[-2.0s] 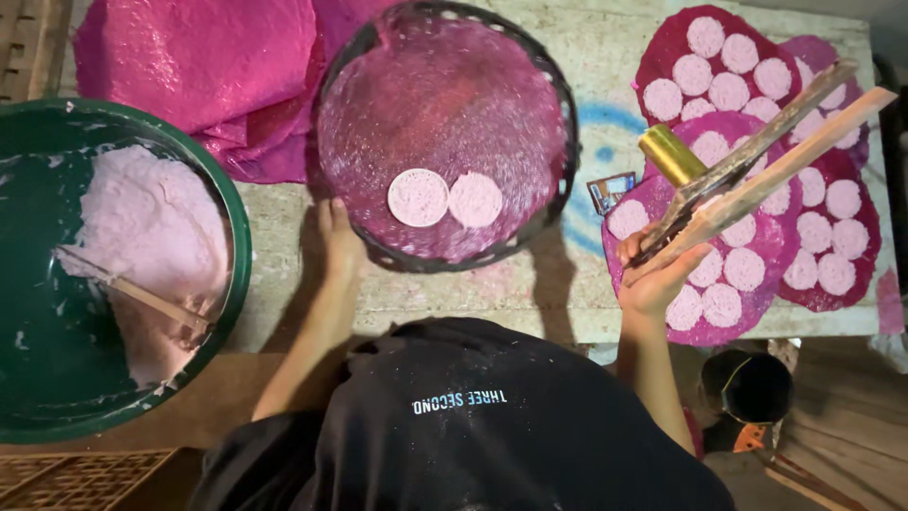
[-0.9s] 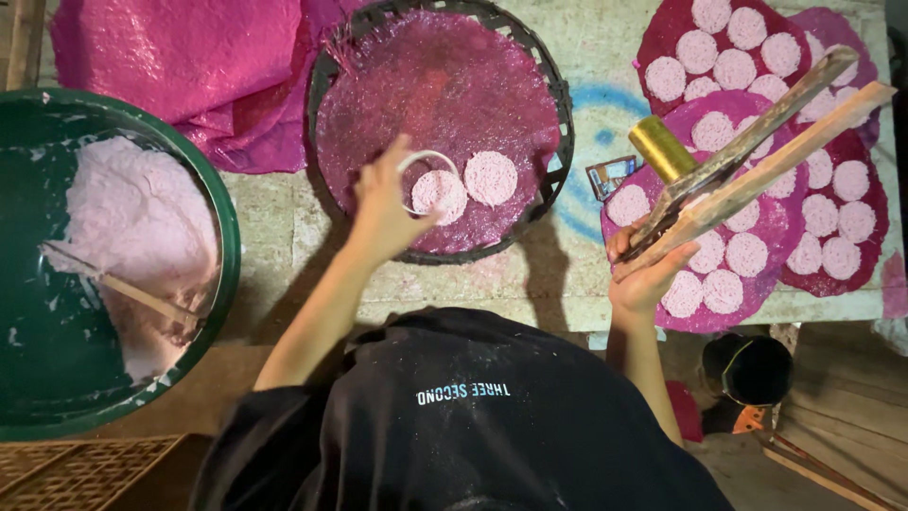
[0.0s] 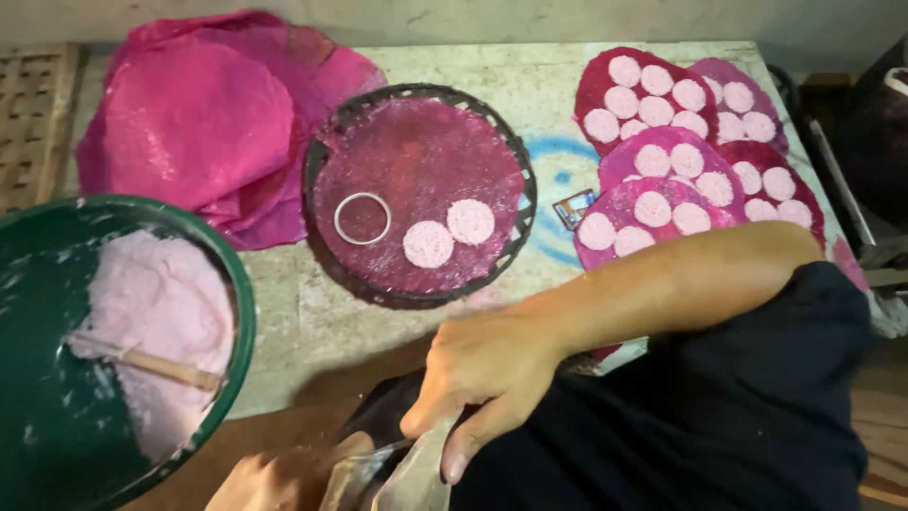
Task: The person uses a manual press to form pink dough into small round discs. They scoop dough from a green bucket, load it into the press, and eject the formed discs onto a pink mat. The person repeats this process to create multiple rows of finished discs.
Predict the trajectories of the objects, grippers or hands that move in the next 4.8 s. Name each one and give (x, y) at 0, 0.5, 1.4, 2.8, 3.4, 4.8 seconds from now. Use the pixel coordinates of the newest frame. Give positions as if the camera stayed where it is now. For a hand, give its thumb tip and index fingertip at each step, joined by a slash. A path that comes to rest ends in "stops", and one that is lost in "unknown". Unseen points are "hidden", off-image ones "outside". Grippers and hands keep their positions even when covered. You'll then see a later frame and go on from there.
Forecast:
wooden dough press with brass cylinder: (397, 476) (115, 490) outside (151, 398) (117, 395) outside
wooden spatula: (149, 363) (133, 372) (104, 390) (158, 401) (129, 401) (120, 416)
left hand: (342, 476)/(361, 433) outside/(165, 483) outside (168, 401)/(117, 362) (151, 387)/(70, 351) outside
right hand: (467, 473)/(462, 422) (200, 297)/(193, 314) (126, 394)/(107, 392) (217, 403)/(205, 388) (199, 384)/(182, 364) (141, 377)/(99, 325)

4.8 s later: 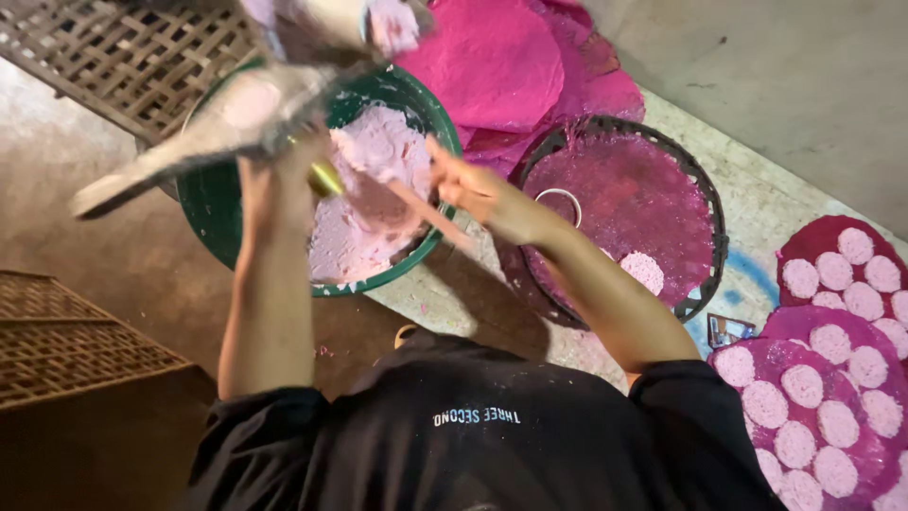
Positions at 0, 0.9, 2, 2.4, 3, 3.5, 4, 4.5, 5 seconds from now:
wooden dough press with brass cylinder: (277, 99) (598, 309) (723, 249) (592, 274) (587, 210) (593, 211) (570, 213) (583, 214) (590, 206)
white ring mold: (558, 210) (558, 210) (556, 229) (581, 191) stops
left hand: (321, 139)/(309, 101) (599, 349)/(611, 314) (543, 262)/(560, 194) (529, 168)/(587, 152) (498, 123)/(519, 124) (514, 133)/(531, 132) (499, 126)/(511, 130) (499, 142)/(532, 147) (510, 116)/(556, 92)
right hand: (442, 186)/(429, 132) (632, 337)/(659, 283) (694, 318)/(673, 265) (648, 304)/(587, 328) (641, 228)/(607, 272) (639, 228)/(635, 277) (605, 232)/(585, 265) (634, 232)/(606, 263) (630, 227)/(611, 273)

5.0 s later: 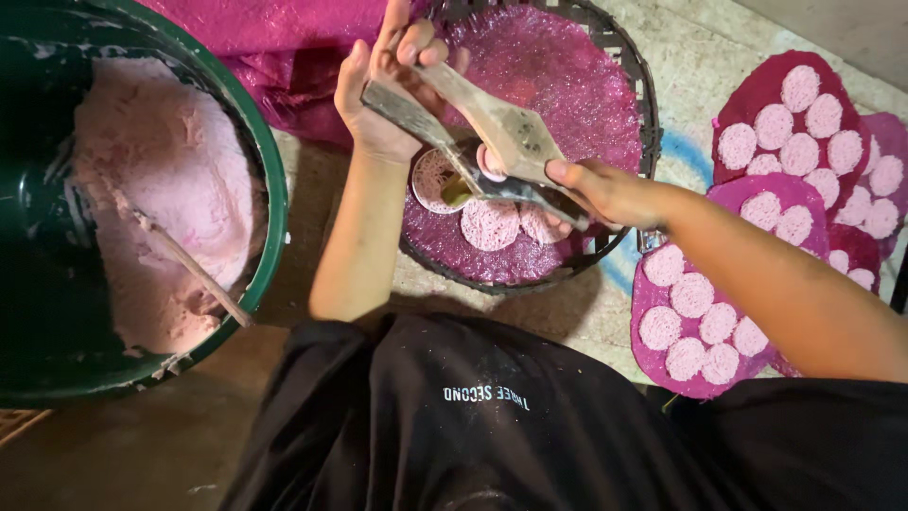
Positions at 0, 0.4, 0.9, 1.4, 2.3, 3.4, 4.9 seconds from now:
wooden dough press with brass cylinder: (499, 149) (476, 150) (494, 134) (598, 149) (745, 254) (738, 236) (485, 128)
white ring mold: (441, 183) (441, 183) (446, 184) (452, 177) (504, 203) (483, 147) (477, 163)
round black woven tray with pink mat: (522, 142) (522, 142) (522, 142) (522, 142) (547, 147) (539, 146) (539, 146)
left hand: (349, 45)/outside (345, 57)/(365, 66) (399, 110)/(424, 111) (422, 210)/(439, 166) (454, 214)/(421, 180) (486, 185)/(483, 87) (370, 20)/(389, 46)
right hand: (556, 161)/(545, 215) (525, 168)/(524, 204) (548, 167)/(528, 190) (637, 218)/(577, 186) (748, 332)/(691, 274) (738, 313)/(669, 252) (530, 149)/(536, 178)

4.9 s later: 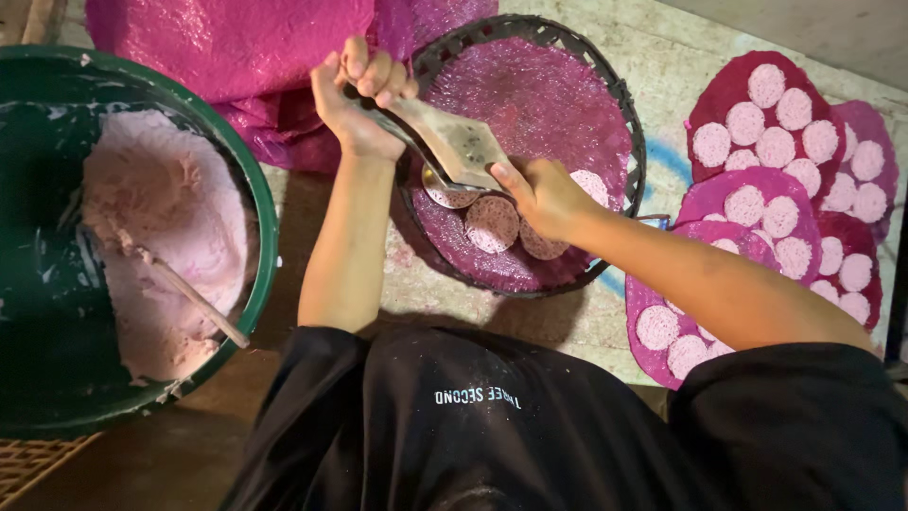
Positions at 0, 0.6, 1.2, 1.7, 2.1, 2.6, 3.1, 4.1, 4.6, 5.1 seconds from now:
wooden dough press with brass cylinder: (454, 146) (465, 133) (653, 174) (707, 258) (478, 479) outside outside outside outside outside
white ring mold: (451, 180) (451, 180) (455, 169) (462, 103) stops
wooden spatula: (184, 291) (184, 291) (184, 291) (184, 291) (184, 291) (184, 291) (184, 291) (103, 317) (218, 341) (63, 311)
left hand: (335, 57)/(356, 79) (349, 50)/(369, 71) (459, 209)/(463, 126) (561, 223)/(589, 107) outside/(539, 485) outside outside outside outside outside
right hand: (498, 162)/(511, 189) (504, 149)/(516, 165) (676, 242)/(617, 236) (694, 323)/(653, 303) outside/(565, 436) outside outside (97, 356)/(56, 360) (197, 377)/(164, 378) outside/(1, 374)

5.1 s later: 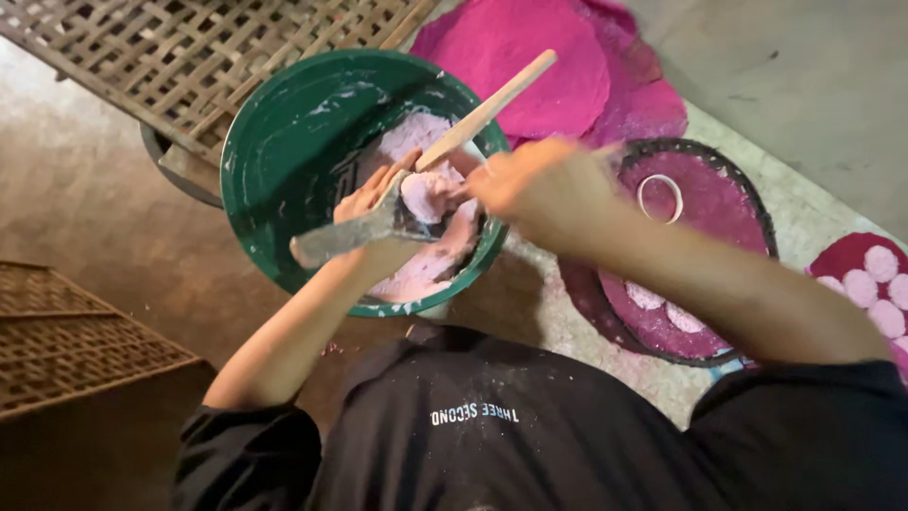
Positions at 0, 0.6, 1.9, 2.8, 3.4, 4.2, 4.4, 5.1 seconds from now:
wooden dough press with brass cylinder: (404, 199) (416, 183) (382, 156) (358, 132) (518, 233) (646, 303) (668, 283) (775, 296)
round black woven tray with pink mat: (681, 253) (681, 253) (681, 253) (681, 253) (681, 253) (681, 253) (681, 253) (657, 230)
wooden spatula: (475, 185) (511, 200) (436, 123) (460, 190) (437, 185) (409, 180) stops
left hand: (428, 206)/(426, 166) (452, 205)/(437, 138) (396, 154)/(374, 125) (381, 158)/(341, 106) (485, 304)/(505, 259) (619, 345)/(643, 321) (626, 269)/(654, 245) (572, 224)/(566, 194)
right hand: (498, 195)/(497, 191) (479, 222)/(479, 205) (516, 194)/(487, 141) (494, 231)/(478, 208) (639, 182)/(581, 98) (683, 360)/(666, 299) (650, 370)/(637, 335) (704, 332)/(719, 312)

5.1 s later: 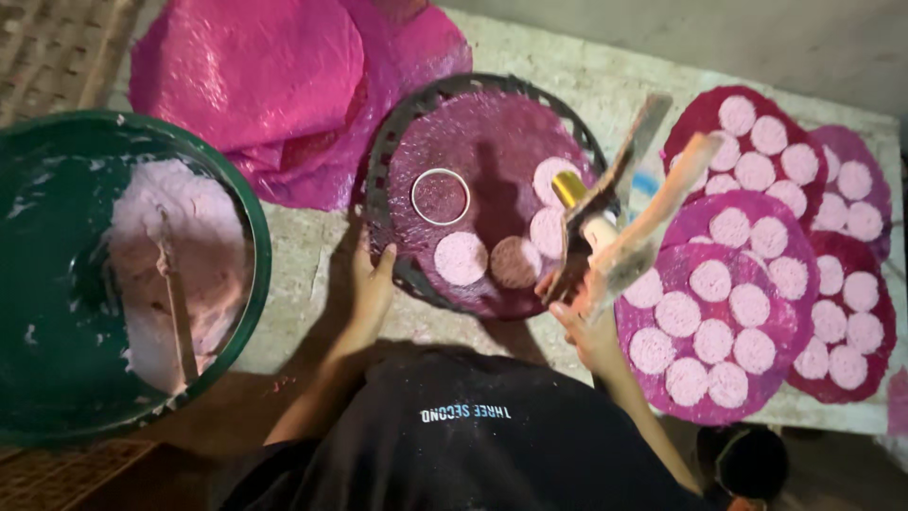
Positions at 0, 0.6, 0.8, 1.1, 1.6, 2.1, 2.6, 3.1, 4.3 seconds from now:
wooden dough press with brass cylinder: (607, 234) (578, 235) (485, 247) (491, 221) (444, 206) (444, 191) (447, 191) (433, 194) (658, 234)
white ring mold: (440, 196) (441, 214) (421, 224) stops
left hand: (389, 240)/(366, 211) (446, 251)/(448, 219) (377, 173)/(441, 143) (381, 149)/(402, 132) (335, 141)/(349, 138) (335, 107)/(353, 116) (345, 116)/(361, 119) (322, 111)/(358, 106) (388, 214)/(378, 178)
right hand: (552, 307)/(564, 273) (545, 311)/(541, 273) (556, 288)/(510, 301) (552, 232)/(526, 276) (494, 217)/(515, 279) (485, 213)/(492, 247) (493, 206)/(515, 256) (487, 219)/(481, 239) (684, 298)/(614, 269)

